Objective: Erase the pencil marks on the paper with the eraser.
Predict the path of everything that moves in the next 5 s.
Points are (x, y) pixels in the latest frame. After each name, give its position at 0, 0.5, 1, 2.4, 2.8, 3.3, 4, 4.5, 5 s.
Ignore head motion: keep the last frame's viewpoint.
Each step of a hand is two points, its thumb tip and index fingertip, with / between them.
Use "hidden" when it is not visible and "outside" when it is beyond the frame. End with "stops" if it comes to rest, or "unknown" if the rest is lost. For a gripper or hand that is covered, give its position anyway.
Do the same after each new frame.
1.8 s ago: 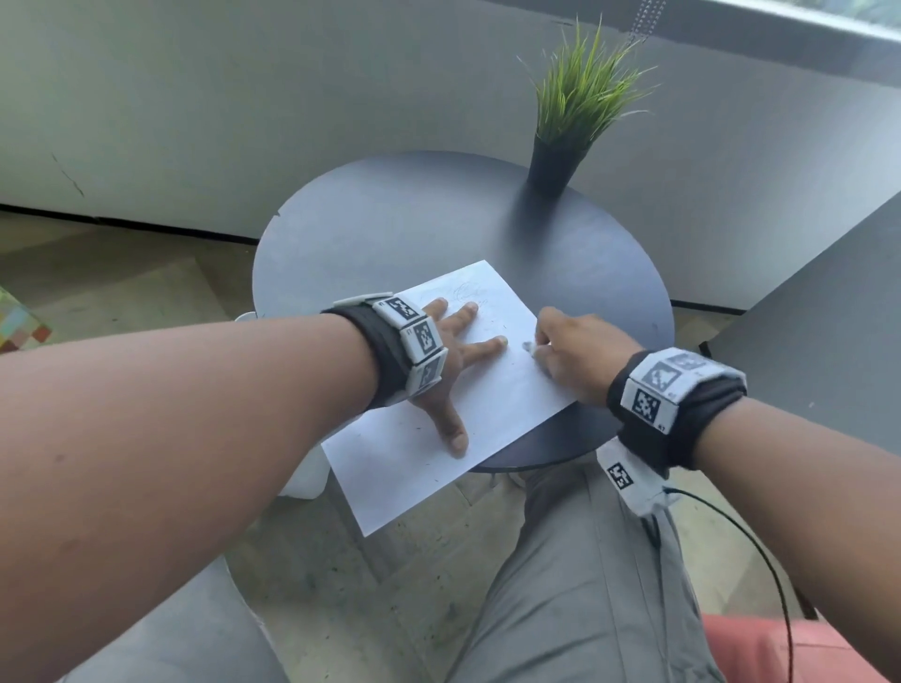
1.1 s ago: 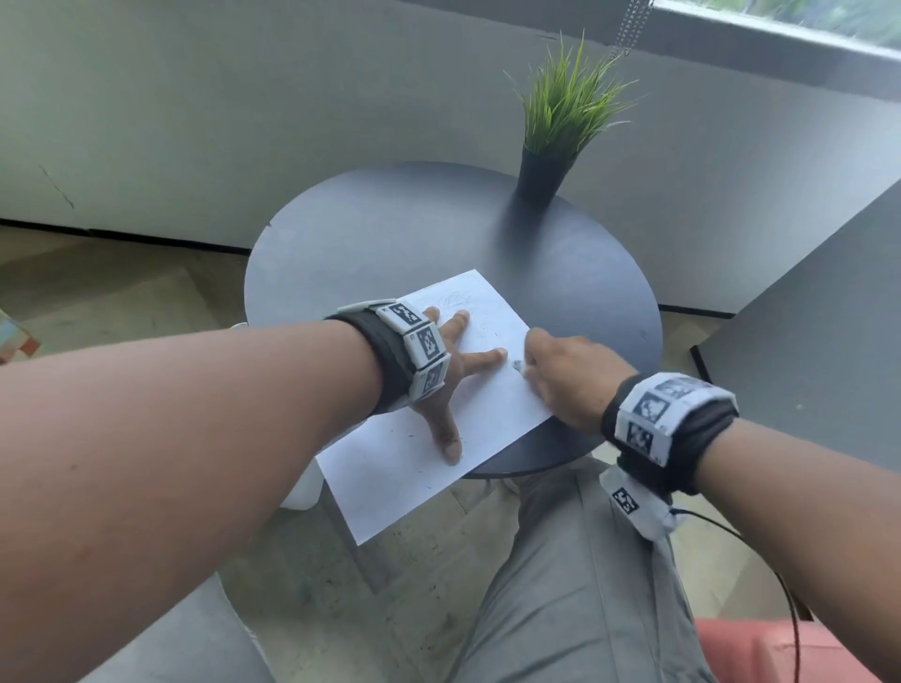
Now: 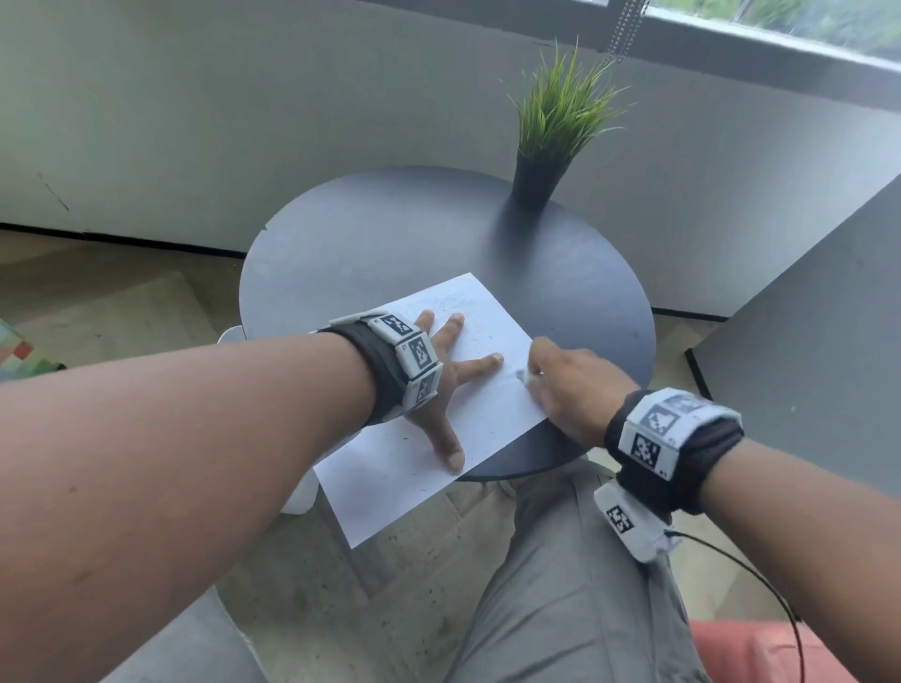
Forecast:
white sheet of paper: (417, 406) (419, 405) (420, 406) (399, 379) (402, 376) (406, 374) (406, 364) stops
small white eraser: (524, 376) (473, 441) (539, 374) (497, 415) (495, 409) (509, 380) (485, 431) (523, 374) (519, 406)
left hand: (461, 470)/(501, 349) (460, 471)/(501, 349) (462, 470)/(504, 352) (489, 451)/(503, 345) (487, 453)/(508, 342) (480, 443)/(504, 351) (469, 447)/(510, 353) stops
right hand: (525, 376)/(539, 374) (476, 443)/(494, 441) (544, 372)/(556, 373) (502, 411)/(509, 408) (499, 407)/(500, 403) (508, 383)/(512, 378) (494, 425)/(491, 422) (523, 371)/(531, 372) (520, 403)/(521, 402)

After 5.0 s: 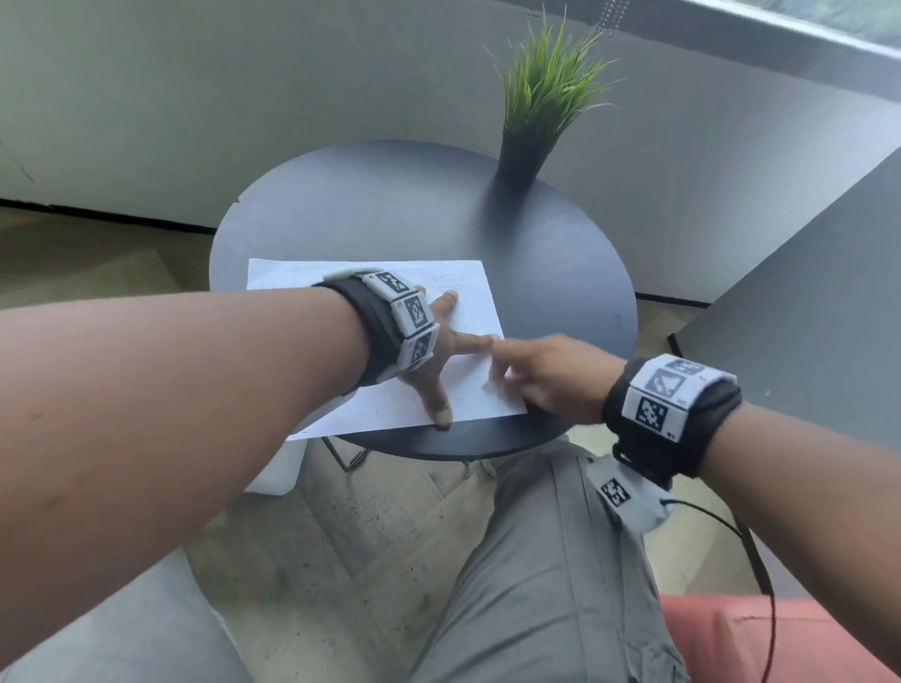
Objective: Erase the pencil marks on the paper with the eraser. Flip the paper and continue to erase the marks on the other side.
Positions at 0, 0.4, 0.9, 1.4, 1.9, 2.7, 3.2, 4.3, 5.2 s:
white sheet of paper: (384, 344) (382, 346) (380, 347) (379, 366) (363, 362) (378, 300) (409, 245) (422, 368) (428, 351)
small white eraser: (497, 386) (479, 386) (514, 367) (555, 349) (566, 353) (566, 353) (566, 353) (442, 317) (398, 321)
left hand: (452, 429)/(498, 334) (449, 430)/(495, 335) (453, 426)/(495, 332) (420, 338)/(426, 291) (298, 360)/(261, 316) (265, 296)/(278, 276) (312, 285)/(320, 268) (374, 404)/(390, 309) (386, 398)/(405, 287)
right hand: (499, 383)/(500, 382) (481, 383)/(488, 375) (515, 365)/(528, 368) (565, 351)/(559, 340) (463, 406)/(469, 398) (505, 295)/(516, 297) (536, 225)/(543, 242) (436, 320)/(458, 316) (415, 324)/(428, 320)

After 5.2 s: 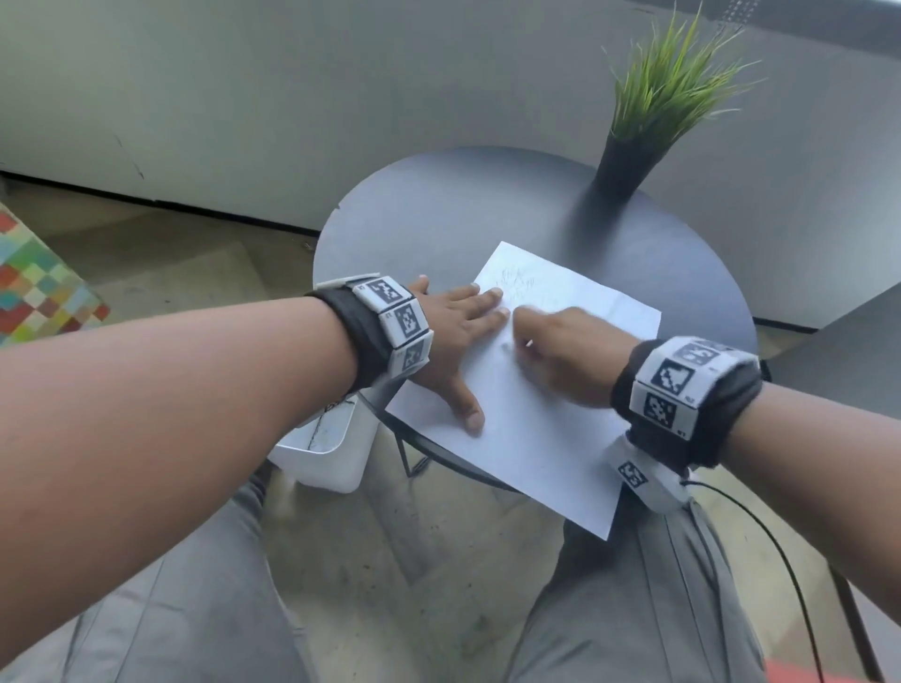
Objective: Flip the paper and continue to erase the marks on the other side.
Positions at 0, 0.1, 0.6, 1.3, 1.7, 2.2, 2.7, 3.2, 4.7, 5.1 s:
small white eraser: (508, 348) (488, 394) (531, 340) (515, 365) (509, 347) (516, 358) (490, 392) (504, 378) (525, 400) (539, 366)
left hand: (484, 426)/(502, 305) (483, 427)/(502, 305) (482, 428)/(506, 309) (479, 440)/(519, 315) (478, 443)/(506, 308) (480, 443)/(522, 320) (474, 447)/(504, 320) (476, 449)/(505, 318) (475, 452)/(523, 331) (489, 440)/(523, 332)
right hand: (517, 347)/(529, 344) (503, 387)/(508, 386) (525, 335)/(532, 332) (517, 360)/(520, 358) (510, 346)/(514, 340) (516, 359)/(516, 354) (494, 387)/(498, 383) (504, 369)/(513, 366) (523, 395)/(532, 387) (534, 359)/(552, 355)

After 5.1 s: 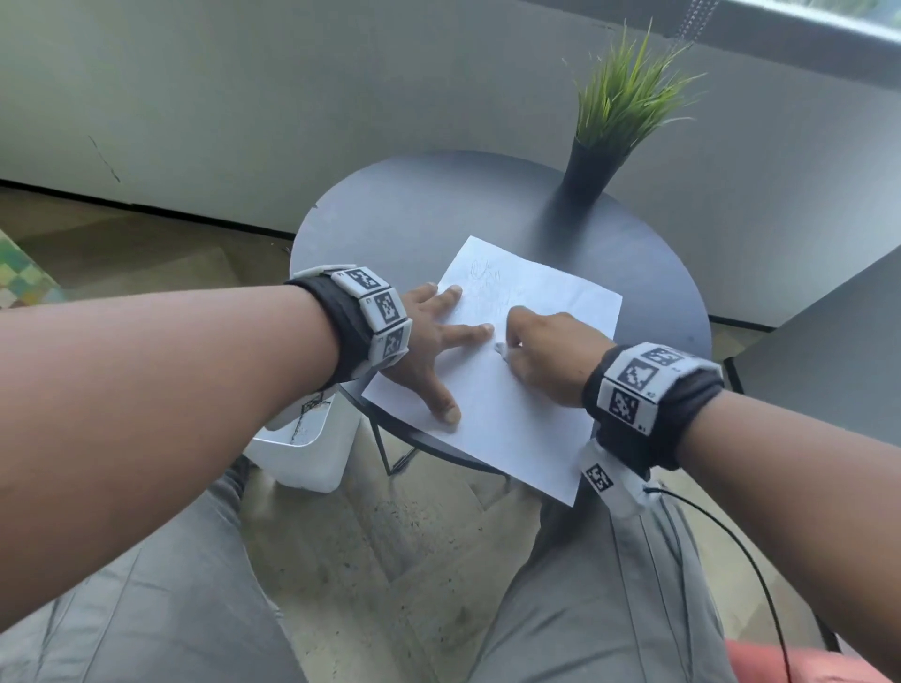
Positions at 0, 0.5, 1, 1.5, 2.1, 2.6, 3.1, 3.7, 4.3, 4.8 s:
white sheet of paper: (496, 363) (494, 366) (496, 365) (494, 365) (495, 364) (510, 362) (532, 369) stops
small white eraser: (503, 349) (463, 383) (498, 338) (470, 408) (489, 383) (526, 379) (471, 351) (428, 383) (447, 351) (428, 387)
left hand: (458, 421)/(491, 321) (450, 429)/(480, 311) (451, 427)/(482, 310) (450, 429)/(480, 310) (450, 429)/(481, 312) (428, 411)/(451, 315) (438, 418)/(462, 307) (435, 425)/(463, 306) (431, 425)/(462, 317) (432, 430)/(465, 314)
right hand: (501, 346)/(518, 343) (475, 378)/(478, 371) (501, 337)/(514, 334) (482, 406)/(480, 397) (490, 378)/(504, 373) (515, 377)/(535, 374) (464, 346)/(482, 342) (435, 375)/(426, 366) (448, 350)/(456, 345) (447, 379)/(439, 372)

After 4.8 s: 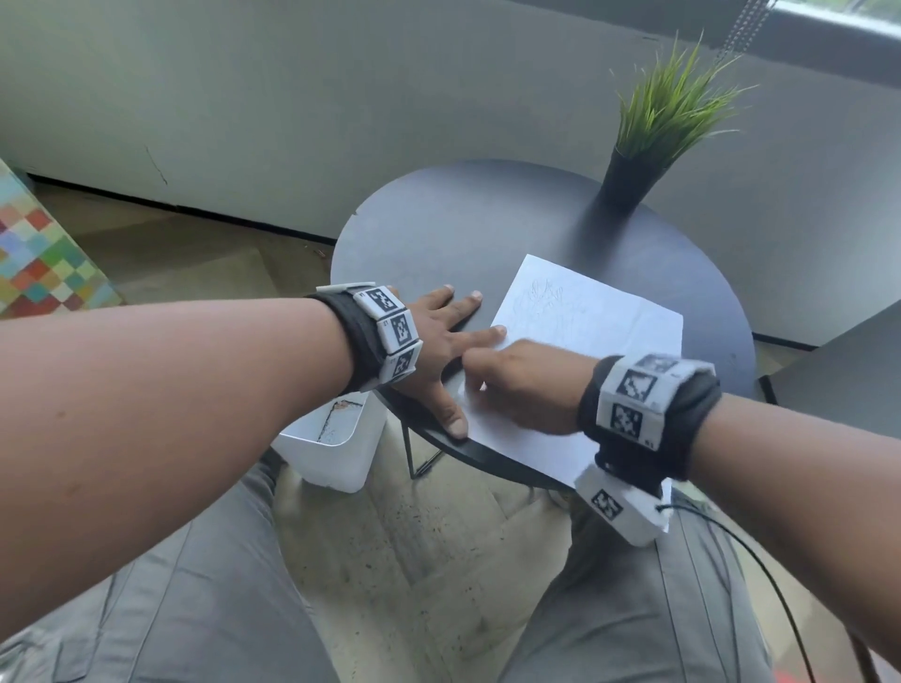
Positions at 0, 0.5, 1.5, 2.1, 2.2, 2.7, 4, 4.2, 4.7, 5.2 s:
small white eraser: (466, 394) (503, 372) (480, 408) (524, 361) (523, 361) (513, 366) (531, 365) (487, 421) (512, 367) (507, 421)
left hand: (470, 437)/(504, 323) (467, 434)/(506, 323) (466, 438)/(505, 321) (490, 425)/(517, 325) (508, 415)/(515, 325) (478, 436)/(514, 328) (478, 435)/(526, 337) stops
right hand: (486, 387)/(477, 379) (501, 368)/(514, 363) (500, 400)/(503, 400) (521, 357)/(540, 358) (523, 356)/(539, 357) (510, 362)/(525, 358) (528, 360)/(542, 360) (507, 418)/(509, 412) (513, 369)/(520, 363) (514, 414)/(526, 408)

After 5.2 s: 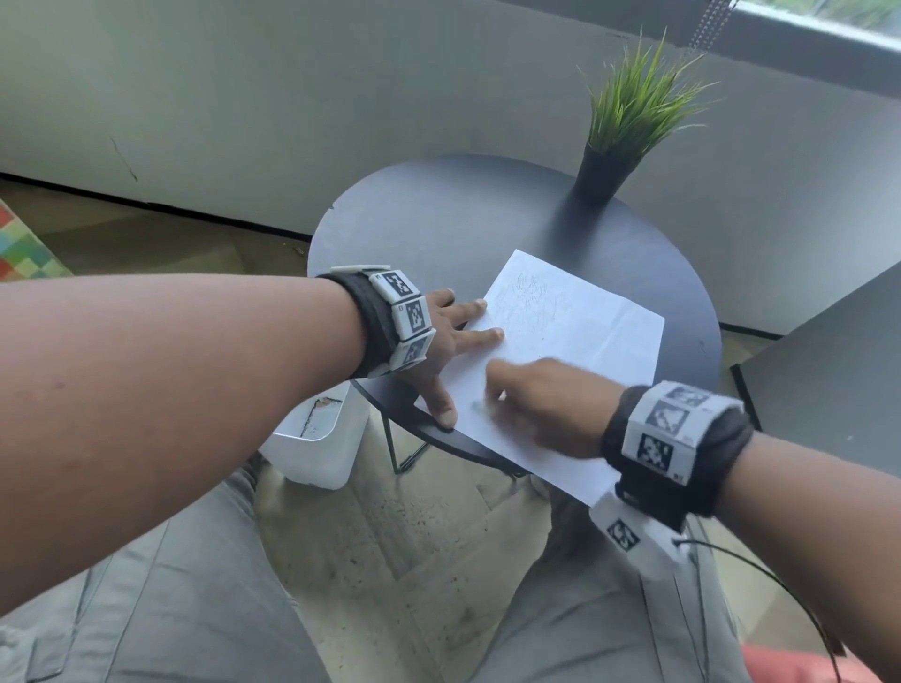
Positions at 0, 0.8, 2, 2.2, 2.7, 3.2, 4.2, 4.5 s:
white sheet of paper: (543, 376) (543, 379) (551, 413) (551, 413) (551, 414) (551, 415) (541, 418) (536, 420)
small white eraser: (483, 408) (478, 412) (498, 335) (481, 364) (465, 377) (501, 336) (508, 350) (478, 380)
left hand: (452, 425)/(498, 327) (470, 429)/(490, 317) (466, 422)/(490, 309) (466, 422)/(492, 310) (465, 423)/(491, 308) (465, 424)/(491, 307) (467, 423)/(497, 308) (469, 428)/(503, 318)
right hand: (490, 401)/(502, 395) (489, 412)/(500, 405) (496, 334)/(500, 325) (484, 354)/(479, 347) (485, 374)/(478, 364) (501, 333)/(513, 330) (505, 349)/(522, 349) (488, 378)/(490, 370)

